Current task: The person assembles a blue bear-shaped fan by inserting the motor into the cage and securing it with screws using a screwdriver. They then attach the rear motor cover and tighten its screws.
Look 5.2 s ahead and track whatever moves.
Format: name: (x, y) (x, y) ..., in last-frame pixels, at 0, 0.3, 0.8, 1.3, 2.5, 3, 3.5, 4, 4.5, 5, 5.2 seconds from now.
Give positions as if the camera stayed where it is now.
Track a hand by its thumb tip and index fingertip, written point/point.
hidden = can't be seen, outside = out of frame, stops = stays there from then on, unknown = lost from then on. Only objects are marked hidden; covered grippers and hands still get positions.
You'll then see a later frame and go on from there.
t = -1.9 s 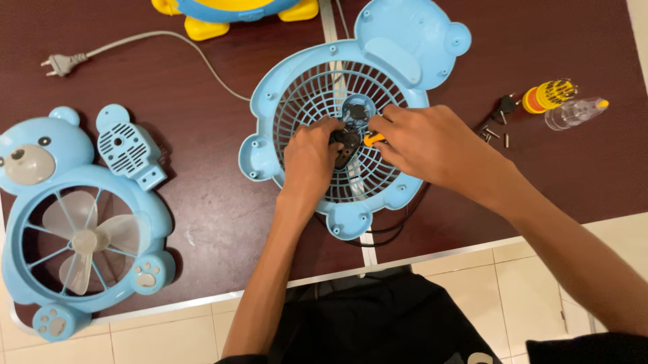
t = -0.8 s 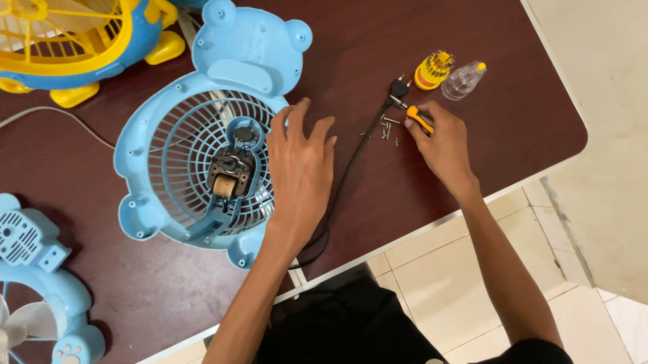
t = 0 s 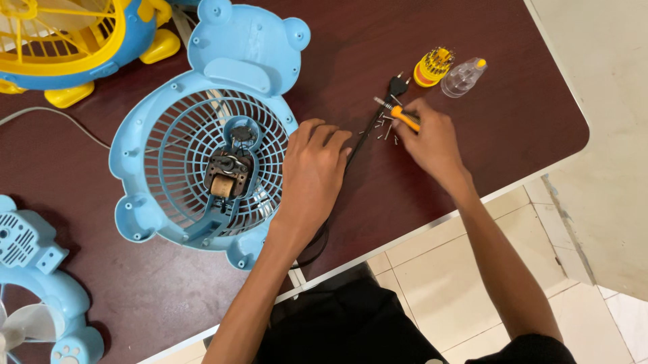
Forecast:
yellow and black screwdriver: (401, 115) (404, 108) (391, 113) (290, 146) (234, 159) (230, 161) (234, 161) (232, 167) (229, 159) (228, 157) (233, 145)
blue bear-shaped rear fan cage: (212, 162) (212, 162) (212, 162) (212, 162) (253, 168) (254, 167) (245, 173) (244, 172) (247, 167) stops
black fan motor with copper coil: (228, 174) (228, 174) (228, 174) (228, 174) (249, 190) (249, 192) (240, 197) (239, 196) (241, 190) (246, 187) (246, 181)
left hand: (347, 151)/(347, 136) (345, 153)/(346, 139) (343, 151)/(344, 137) (264, 162)/(254, 146) (243, 183)/(238, 175) (244, 181)/(239, 174) (234, 180)/(230, 167) (234, 182)/(233, 170) (245, 187)/(230, 174) (249, 184)/(241, 178) (250, 185)/(241, 175)
right hand: (396, 121)/(405, 115) (400, 115)/(399, 106) (384, 118)/(391, 109) (276, 155)/(278, 140) (234, 168)/(233, 159) (234, 171)/(229, 157) (238, 174)/(235, 160) (232, 176)/(233, 167) (228, 169)/(235, 160) (226, 178)/(230, 152) (235, 158)/(248, 141)

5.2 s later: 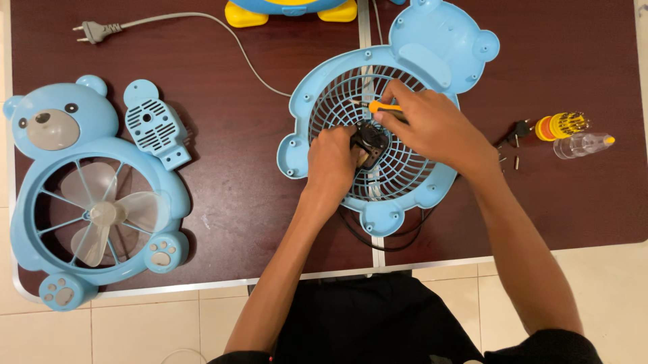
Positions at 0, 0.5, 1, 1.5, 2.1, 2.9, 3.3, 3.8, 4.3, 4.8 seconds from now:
yellow and black screwdriver: (381, 107) (387, 119) (384, 117) (382, 115) (375, 108) (379, 105) (372, 109) (377, 106) (377, 108) (367, 111)
left hand: (362, 150)/(355, 139) (362, 152)/(354, 137) (363, 151)/(355, 139) (357, 146)/(362, 126) (358, 147)/(362, 123) (358, 150)/(361, 125) (358, 150)/(358, 132) (358, 150)/(358, 125) stops
right hand: (380, 120)/(393, 110) (387, 132)/(390, 113) (383, 130)/(389, 109) (381, 126)/(387, 106) (370, 120)/(377, 100) (361, 115)/(382, 92) (371, 120)/(375, 94) (367, 120)/(391, 96) (368, 122)/(382, 90) (360, 124)/(365, 89)

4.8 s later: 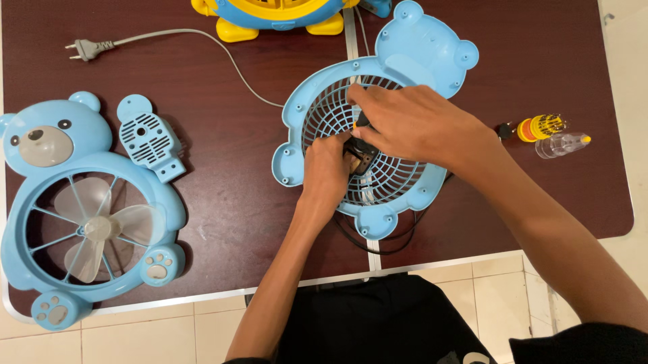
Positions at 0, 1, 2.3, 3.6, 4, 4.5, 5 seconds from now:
left hand: (352, 158)/(353, 134) (353, 157)/(351, 136) (352, 158)/(349, 133) (356, 168)/(341, 140) (355, 175)/(343, 139) (354, 174)/(346, 143) (353, 175)/(347, 146)
right hand: (355, 132)/(359, 100) (354, 125)/(360, 94) (363, 127)/(363, 93) (354, 135)/(366, 106) (358, 128)/(372, 110) (356, 136)/(368, 110) (356, 138)/(369, 115)

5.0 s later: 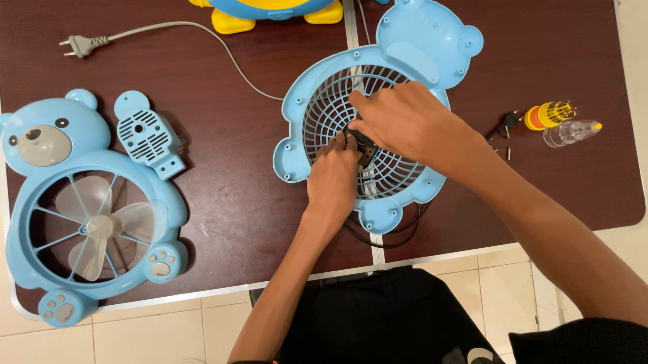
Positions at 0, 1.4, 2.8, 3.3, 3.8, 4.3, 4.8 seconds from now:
right hand: (356, 132)/(369, 108) (355, 125)/(364, 105) (372, 128)/(365, 95) (364, 134)/(356, 106) (358, 128)/(365, 109) (363, 115)/(378, 105) (366, 132)/(367, 107)

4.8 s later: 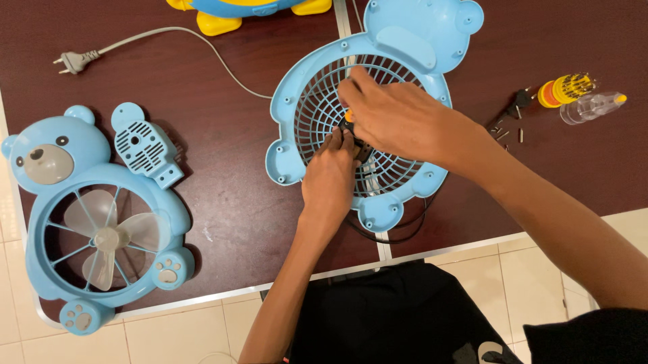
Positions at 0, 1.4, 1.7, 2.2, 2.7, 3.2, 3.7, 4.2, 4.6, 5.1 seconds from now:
right hand: (357, 124)/(356, 97) (346, 127)/(353, 100) (348, 123)/(365, 95) (355, 126)/(354, 99) (352, 123)/(349, 103) (366, 137)/(346, 106) (349, 125)/(355, 100) (357, 125)/(357, 102) (355, 124)/(360, 101) (355, 120)/(357, 96)

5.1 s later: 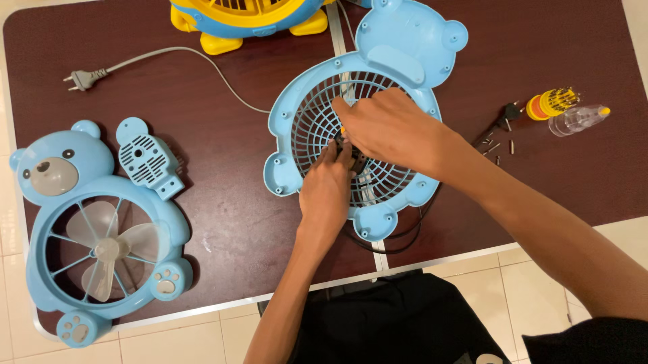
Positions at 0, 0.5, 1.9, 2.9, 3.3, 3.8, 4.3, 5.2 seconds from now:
yellow and black screwdriver: (343, 129) hidden (506, 137) (524, 127) (508, 106) (358, 130) (247, 157) (230, 146)
blue bear-shaped rear fan cage: (354, 139) (352, 136) (368, 139) stops
small silver screw: hidden hidden hidden (502, 126) (485, 102) (362, 134) (237, 166) (218, 154)
left hand: (348, 175)/(345, 138) (348, 172)/(344, 140) (490, 143)/(494, 119) (483, 139)/(488, 110) (424, 133)/(427, 105) (295, 158)/(289, 135) (193, 180)/(170, 162) (188, 165)/(141, 159)
right hand: (350, 132)/(351, 109) (351, 132)/(345, 107) (491, 144)/(500, 130) (508, 128)/(514, 121) (489, 110)/(486, 100) (345, 142)/(351, 126) (239, 172)/(245, 159) (224, 159)/(229, 149)

